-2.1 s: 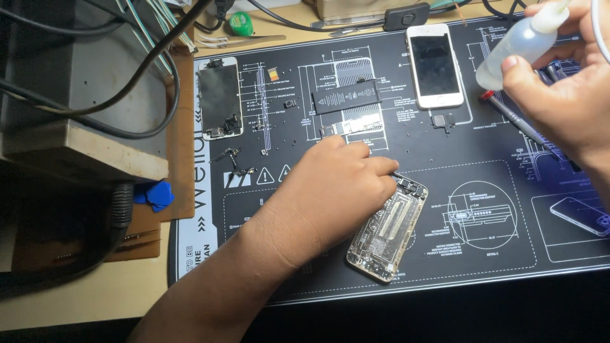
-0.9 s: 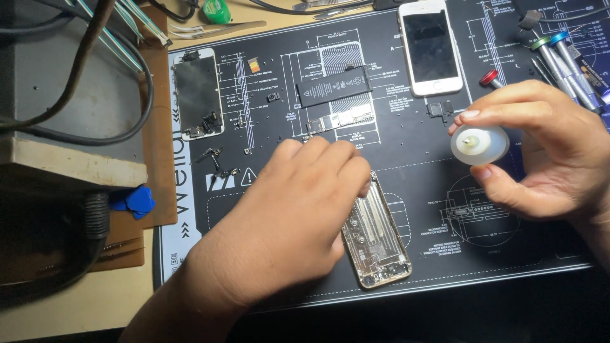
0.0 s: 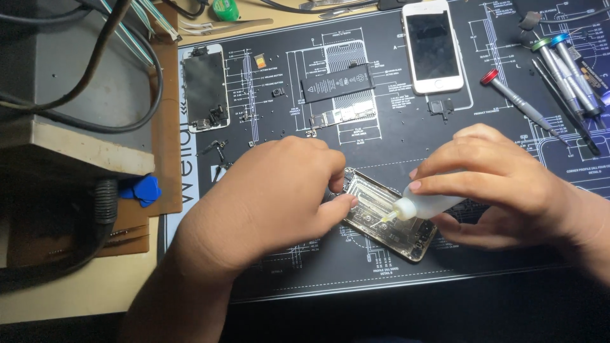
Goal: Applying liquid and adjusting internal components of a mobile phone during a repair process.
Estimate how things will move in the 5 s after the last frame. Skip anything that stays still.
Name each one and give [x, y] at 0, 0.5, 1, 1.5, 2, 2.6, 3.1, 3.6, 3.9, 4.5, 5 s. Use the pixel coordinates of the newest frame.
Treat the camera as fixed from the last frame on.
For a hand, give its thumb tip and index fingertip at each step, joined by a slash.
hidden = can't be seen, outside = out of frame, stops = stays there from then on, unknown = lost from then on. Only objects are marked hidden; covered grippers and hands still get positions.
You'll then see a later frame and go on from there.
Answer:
translucent needle-tip squeeze bottle: [431, 202] [420, 203] [410, 203] [406, 203] [415, 197] [537, 45] [530, 35] [525, 35] stops
open metal phone housing: [383, 215] [381, 216] [380, 216] [381, 214] [382, 214] [386, 216] [385, 217] [384, 217] [395, 212] [451, 200] [455, 197]
left hand: [351, 199]/[329, 197] [357, 214]/[333, 208] [349, 197]/[335, 197] [344, 198]/[336, 196] [346, 200]/[344, 184] [349, 208]/[334, 212] [361, 226]/[330, 228] [316, 224]/[333, 230] [331, 221]/[340, 218] [391, 181]/[396, 170] [405, 171]/[404, 172]
right hand: [428, 217]/[415, 189] [422, 215]/[404, 191] [417, 205]/[394, 188] [417, 211]/[392, 186] [423, 205]/[402, 184] [534, 63]/[578, 14] [522, 56]/[568, 13] unknown

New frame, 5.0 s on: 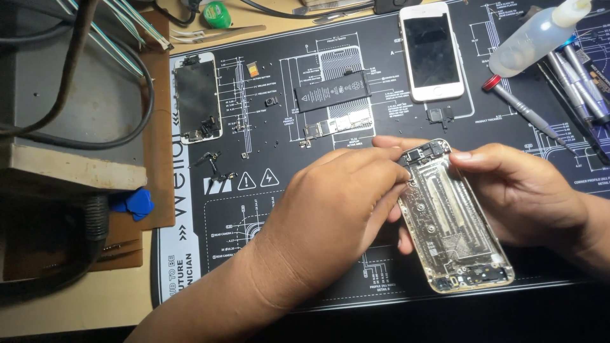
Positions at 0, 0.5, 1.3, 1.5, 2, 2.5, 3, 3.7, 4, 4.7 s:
left hand: [399, 188]/[398, 189] [391, 187]/[394, 193] [401, 193]/[400, 192] [404, 197]/[406, 184] [406, 190]/[406, 183] [405, 190]/[405, 185] [399, 202]/[406, 184] [400, 192]/[404, 193] [400, 192]/[404, 201] [398, 192]/[399, 207]
right hand: [451, 155]/[380, 148] [445, 161]/[382, 158] [446, 163]/[392, 152] [450, 169]/[398, 142] [457, 166]/[400, 135] [456, 165]/[400, 136] [458, 166]/[403, 138] [454, 168]/[398, 145] [452, 168]/[397, 148] [448, 163]/[391, 155]

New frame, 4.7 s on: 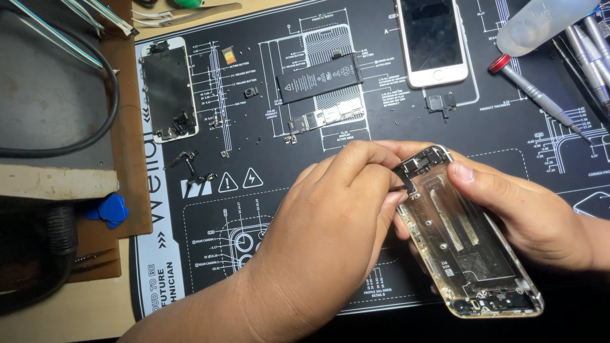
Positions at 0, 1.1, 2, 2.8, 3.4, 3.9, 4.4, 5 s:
translucent needle-tip squeeze bottle: [541, 21] [541, 21] [541, 21] [541, 21] [557, 16] [446, 184] [398, 199] [398, 191]
open metal phone housing: [464, 232] [468, 235] [501, 264] [387, 222] [386, 214] [387, 214] [392, 218] [387, 225]
left hand: [392, 197]/[394, 213] [394, 202]/[391, 185] [410, 275]/[431, 190] [348, 260]/[328, 221] [338, 261]/[340, 203] [337, 250]/[332, 219] [345, 254]/[335, 222] [350, 267]/[338, 225]
right hand: [450, 164]/[385, 151] [445, 160]/[381, 174] [445, 192]/[394, 216] outside [536, 29]/outside [442, 206]/[447, 156] [413, 219]/[397, 189] [408, 202]/[390, 192]

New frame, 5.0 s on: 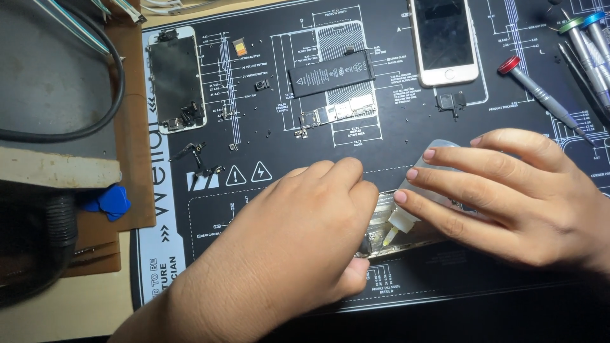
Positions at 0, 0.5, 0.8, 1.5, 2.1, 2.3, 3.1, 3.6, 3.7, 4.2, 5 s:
translucent needle-tip squeeze bottle: [426, 186] [424, 184] [424, 185] [431, 185] [563, 53] [564, 6] [540, 12] stops
open metal phone housing: [396, 223] [395, 229] [396, 230] [396, 227] [404, 223] [400, 224] [398, 224] [455, 263] [473, 275] [474, 197] [468, 198]
left hand: [358, 265]/[348, 222] [356, 265]/[350, 228] [355, 267]/[348, 225] [353, 261]/[347, 226] [346, 258]/[345, 229] [348, 261]/[345, 227] [347, 252]/[348, 229] [375, 280]/[410, 201] [388, 266]/[427, 208] [398, 201]/[397, 160] [397, 175]/[391, 171]
right hand: [420, 200]/[403, 190] [427, 204]/[395, 198] [421, 205]/[395, 202] [427, 201]/[396, 199] [532, 86]/[592, 5] [548, 26]/outside [587, 46]/[584, 91] [589, 110]/[407, 208] [507, 128]/[390, 246] [499, 142]/[404, 174] [480, 120]/[403, 178]

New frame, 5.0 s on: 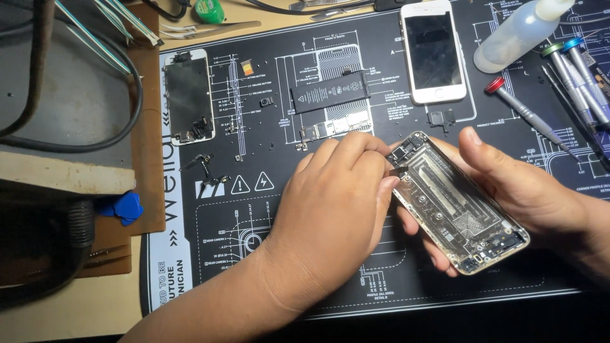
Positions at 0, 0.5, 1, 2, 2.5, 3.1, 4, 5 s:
open metal phone housing: [456, 202] [455, 207] [456, 209] [454, 213] [455, 215] [455, 215] [459, 199] [451, 201]
left hand: [391, 181]/[385, 178] [388, 188]/[380, 179] [388, 190]/[378, 182] [385, 193]/[375, 187] [385, 194]/[374, 189] [385, 195]/[374, 190] [396, 192]/[388, 176] [403, 179]/[404, 153]
right hand: [463, 131]/[397, 184] [446, 136]/[394, 195] [432, 149]/[404, 221] [432, 156]/[400, 211] [432, 158]/[399, 209] [431, 159]/[405, 217] [448, 135]/[404, 196] [463, 139]/[404, 197]

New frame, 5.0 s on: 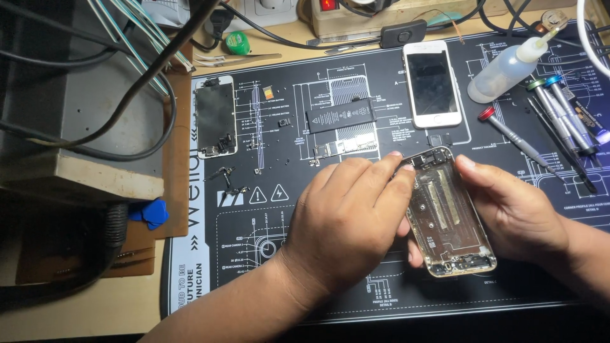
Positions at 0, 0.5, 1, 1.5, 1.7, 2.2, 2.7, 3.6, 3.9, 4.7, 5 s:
open metal phone housing: [446, 212] [455, 218] [454, 218] [455, 222] [456, 223] [455, 211] [450, 216] [453, 217] [454, 218] [431, 212] [406, 208]
left hand: [404, 192]/[405, 170] [428, 206]/[408, 190] [405, 180]/[407, 189] [402, 182]/[402, 188] [402, 187]/[398, 190] [389, 179]/[402, 160] [400, 190]/[409, 180] [402, 186]/[397, 183] [403, 189]/[396, 183] [391, 185]/[383, 180] [374, 180]/[365, 181]
right hand: [456, 160]/[405, 210] [468, 155]/[413, 235] [461, 151]/[407, 208] [455, 154]/[411, 216] [447, 156]/[410, 223] [460, 142]/[399, 197] [456, 151]/[407, 224] [453, 148]/[409, 216] [451, 149]/[407, 215] [442, 182]/[401, 193] [465, 178]/[443, 185]

